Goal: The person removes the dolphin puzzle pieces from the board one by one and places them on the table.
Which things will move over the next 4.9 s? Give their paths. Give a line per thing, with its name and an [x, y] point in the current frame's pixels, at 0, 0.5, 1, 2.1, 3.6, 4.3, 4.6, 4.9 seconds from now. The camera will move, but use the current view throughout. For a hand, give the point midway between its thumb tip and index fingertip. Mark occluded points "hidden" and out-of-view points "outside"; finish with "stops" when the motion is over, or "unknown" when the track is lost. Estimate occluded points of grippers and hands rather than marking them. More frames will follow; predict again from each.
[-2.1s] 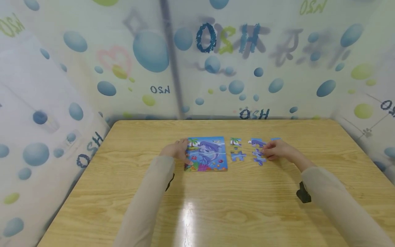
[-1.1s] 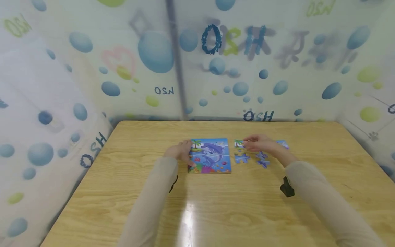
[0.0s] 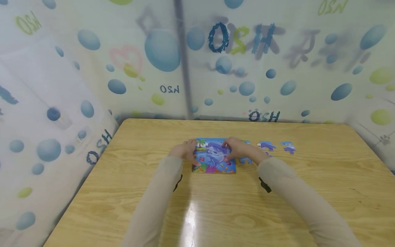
blue puzzle piece with dolphin tail: [227, 154] [228, 154] [228, 154] [253, 148] [293, 162] stops
right hand: [220, 154] [221, 154] [222, 156] [249, 149] [292, 161] [290, 158] [288, 154] [279, 148]

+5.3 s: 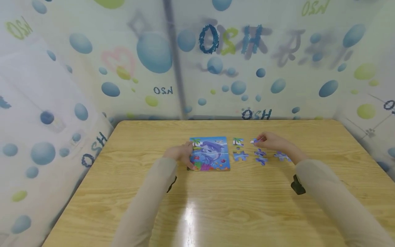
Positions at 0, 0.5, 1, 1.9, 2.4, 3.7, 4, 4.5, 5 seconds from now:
puzzle piece with green and orange coral: [196, 165] [196, 165] [196, 165] [196, 161] [195, 161] [232, 164] [241, 169] [244, 174] [242, 175]
right hand: [252, 142] [234, 139] [211, 144] [193, 161] [193, 159] [229, 159] [238, 164] [242, 170] [240, 166]

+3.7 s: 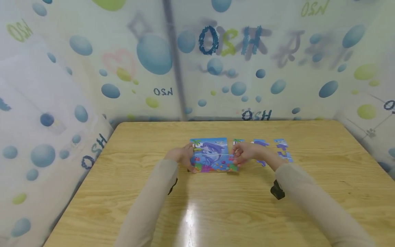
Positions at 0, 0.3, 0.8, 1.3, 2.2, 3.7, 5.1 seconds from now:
puzzle piece with green and orange coral: [233, 165] [241, 170] [244, 175] stops
puzzle piece with magenta coral: [209, 167] [209, 167] [209, 167] [209, 167] [209, 167] [207, 166] [239, 162]
right hand: [229, 160] [239, 165] [242, 171] [241, 167] [212, 161] [203, 163] [234, 158]

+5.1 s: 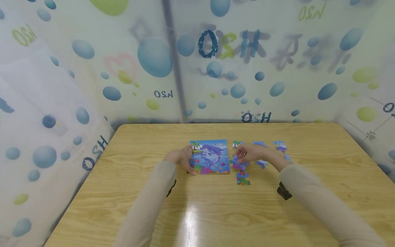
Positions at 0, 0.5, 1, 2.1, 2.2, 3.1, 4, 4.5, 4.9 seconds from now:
puzzle piece with magenta coral: [238, 164] [257, 169] [268, 178] stops
blue puzzle piece with red fish: [223, 167] [223, 167] [223, 167] [223, 167] [223, 167] [223, 167] [222, 165] [231, 164] [247, 165]
right hand: [233, 160] [253, 166] [264, 175] [247, 158] [243, 156] [215, 162] [217, 159] [228, 158] [243, 158]

